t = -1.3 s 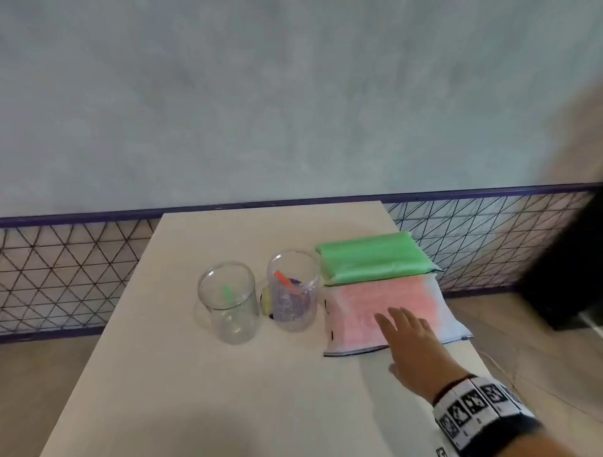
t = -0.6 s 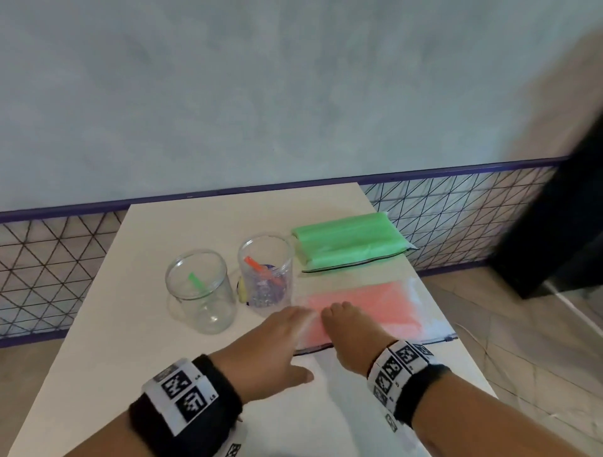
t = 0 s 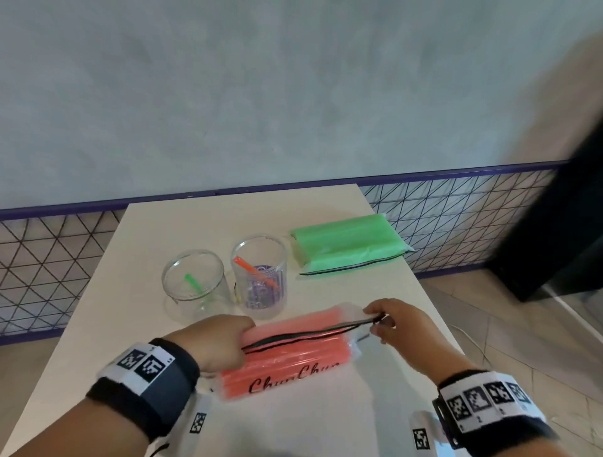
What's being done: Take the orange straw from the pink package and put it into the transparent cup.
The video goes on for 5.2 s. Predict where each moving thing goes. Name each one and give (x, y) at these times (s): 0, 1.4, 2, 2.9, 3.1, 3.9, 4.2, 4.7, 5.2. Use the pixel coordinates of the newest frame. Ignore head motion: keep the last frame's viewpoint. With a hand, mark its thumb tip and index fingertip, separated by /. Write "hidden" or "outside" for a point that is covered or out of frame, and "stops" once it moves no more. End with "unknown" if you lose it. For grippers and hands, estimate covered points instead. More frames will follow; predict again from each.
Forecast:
pink zip package of straws: (290, 353) (297, 351) (288, 357) (314, 342) (301, 349) (304, 369) (305, 357) (298, 363) (300, 357)
bunch of orange straws: hidden hidden hidden hidden hidden hidden (298, 342) (292, 322) (312, 289)
left hand: (239, 361)/(258, 349) (307, 311)/(298, 319) (279, 319)/(283, 330) (257, 344)/(253, 342) (278, 330)/(278, 318) (251, 391)/(258, 319) (263, 385)/(262, 329) (251, 368)/(260, 321) (270, 345)/(261, 318)
right hand: (373, 332)/(365, 317) (368, 289)/(364, 293) (309, 319)/(303, 314) (311, 345)/(295, 336) (289, 340)/(286, 342) (279, 401)/(260, 338) (263, 358)/(265, 343) (279, 335)/(272, 317) (286, 278)/(288, 269)

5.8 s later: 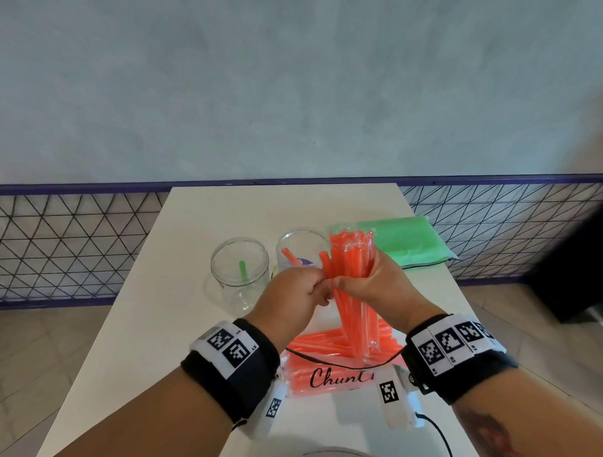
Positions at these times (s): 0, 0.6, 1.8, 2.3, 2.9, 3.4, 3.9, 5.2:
pink zip package of straws: (341, 360) (341, 360) (341, 360) (341, 360) (341, 360) (341, 365) (353, 368) (350, 361)
transparent cup for orange straws: (303, 262) (303, 266) (311, 272) (316, 276) (314, 274) (314, 273) (314, 273) (317, 277)
bunch of orange straws: (356, 292) (384, 256) (325, 249) (314, 257) (310, 254) (310, 261) (310, 261) (310, 255)
left hand: (329, 280)/(330, 294) (315, 279)/(286, 265) (344, 280)/(299, 244) (326, 256)/(318, 246) (336, 268)/(292, 231) (303, 342)/(283, 318) (284, 330)/(292, 322) (340, 282)/(290, 231)
right hand: (328, 284)/(331, 260) (352, 230)/(364, 210) (304, 238)/(314, 232) (293, 239)/(298, 205) (299, 239)/(311, 204) (321, 335)/(315, 335) (303, 360)/(311, 349) (379, 170)/(394, 149)

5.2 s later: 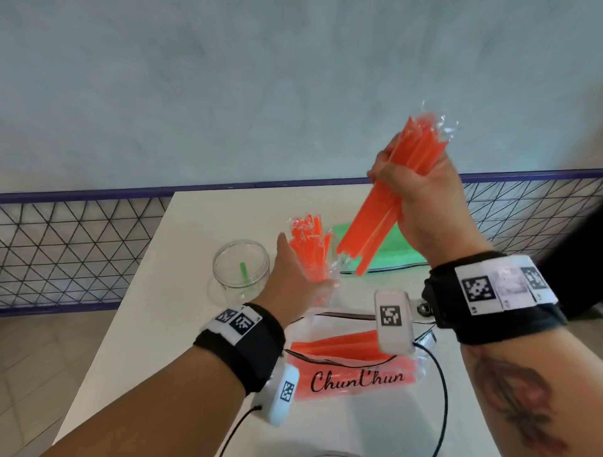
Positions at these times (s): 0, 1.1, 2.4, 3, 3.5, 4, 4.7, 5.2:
pink zip package of straws: (356, 360) (356, 360) (356, 360) (352, 370) (347, 361) (342, 368) (352, 367) (352, 367)
bunch of orange straws: (393, 193) (323, 252) hidden hidden hidden hidden hidden hidden
bunch of orange straws: hidden hidden hidden hidden (330, 350) (339, 308) (329, 194) (357, 202)
left hand: (340, 282)/(290, 233) (337, 253)/(299, 225) (317, 304)/(300, 286) (297, 338)/(309, 322) (284, 362)/(311, 330) (292, 371)/(310, 345) (342, 259)/(273, 221) (335, 258)/(261, 223)
right hand: (374, 170)/(388, 150) (310, 234)/(322, 224) (317, 284)/(322, 300) (310, 380)/(309, 357) (320, 354)/(316, 351) (303, 301)/(302, 295) (310, 172)/(313, 152) (346, 176)/(356, 167)

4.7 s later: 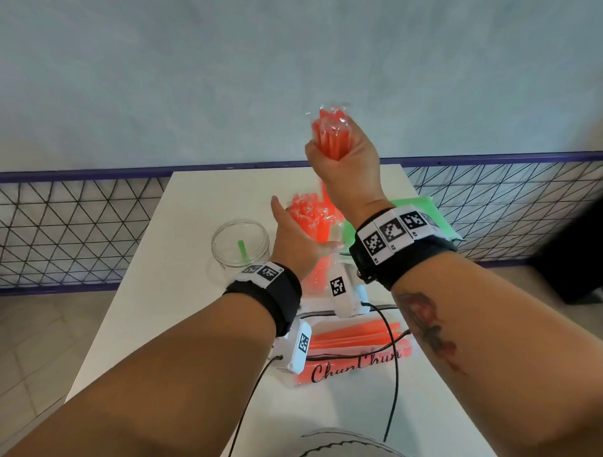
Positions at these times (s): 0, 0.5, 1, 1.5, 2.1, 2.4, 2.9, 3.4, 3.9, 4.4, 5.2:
pink zip package of straws: (351, 347) (351, 347) (351, 347) (351, 347) (351, 347) (351, 347) (351, 347) (348, 349) (352, 349) (341, 341) (352, 335)
bunch of orange straws: (331, 170) (359, 179) (347, 184) (337, 230) hidden hidden hidden hidden hidden hidden hidden
bunch of orange straws: hidden hidden hidden hidden hidden hidden hidden hidden hidden (334, 312) (432, 137)
left hand: (343, 239)/(272, 199) (335, 237)/(260, 201) (335, 238)/(308, 207) (333, 239)/(307, 208) (342, 249)/(316, 207) (336, 229)/(309, 204) (318, 213)/(290, 197) (312, 294)/(293, 297) (281, 319)/(308, 324) (294, 328)/(306, 310) (353, 243)/(290, 190)
right hand: (311, 146)/(314, 123) (348, 151)/(359, 142) (336, 167)/(351, 134) (325, 180)/(342, 156) (314, 208)/(316, 175) (329, 202)/(341, 175) (349, 199)/(346, 185) (305, 356)/(316, 354) (322, 342)/(314, 339) (318, 313)/(321, 321) (408, 114)/(418, 102)

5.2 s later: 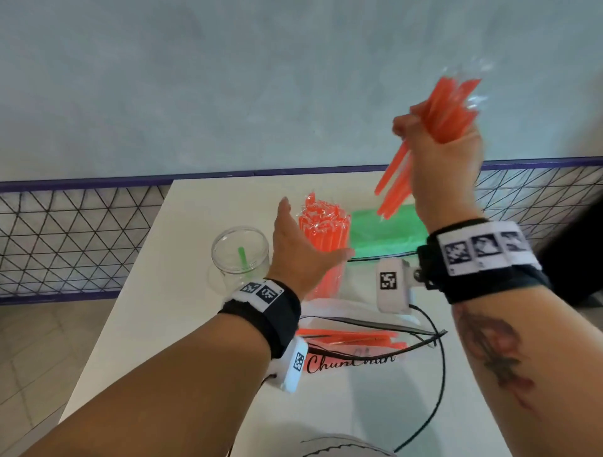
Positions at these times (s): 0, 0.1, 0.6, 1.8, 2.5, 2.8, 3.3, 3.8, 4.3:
pink zip package of straws: (356, 341) (356, 341) (356, 341) (356, 341) (356, 341) (356, 341) (356, 341) (350, 342) (351, 359)
bunch of orange straws: (426, 146) (385, 157) (376, 172) (344, 213) hidden hidden hidden hidden hidden
left hand: (352, 249)/(289, 198) (356, 242)/(291, 188) (340, 238)/(284, 199) (350, 248)/(291, 200) (332, 234)/(321, 205) (343, 246)/(294, 206) (329, 230)/(291, 208) (306, 297)/(288, 299) (301, 377)/(316, 318)
right hand: (402, 124)/(412, 112) (362, 137)/(368, 128) (371, 142)/(371, 144) (325, 190)/(350, 168) (318, 214)/(314, 196) (308, 214)/(303, 203) (315, 205)/(318, 178) (334, 336)/(330, 343) (318, 361)/(317, 352)

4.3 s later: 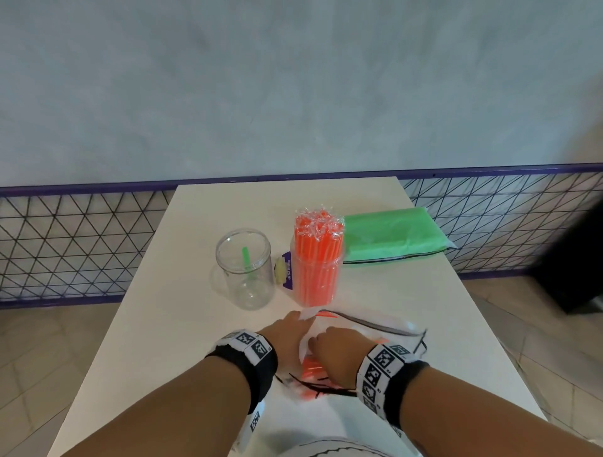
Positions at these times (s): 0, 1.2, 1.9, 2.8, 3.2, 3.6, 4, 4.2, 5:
pink zip package of straws: (351, 356) (345, 343) stops
small bunch of orange straws: hidden (354, 266) (386, 192) (390, 207) (378, 202) (395, 192) (387, 204) (390, 211) (348, 212)
left hand: (302, 375)/(316, 317) (339, 249)/(298, 215) (330, 249)/(308, 226) (331, 241)/(306, 230) (361, 232)/(311, 188) (342, 231)/(323, 219) (334, 227)/(322, 221) (335, 226)/(322, 219) (336, 218)/(332, 229)
right hand: (319, 359)/(317, 350) (350, 233)/(344, 239) (389, 166)/(383, 162) (406, 179)/(405, 176) (385, 169)/(383, 169) (399, 166)/(396, 163) (397, 180)/(398, 177) (398, 190)/(402, 185) (326, 205)/(347, 189)

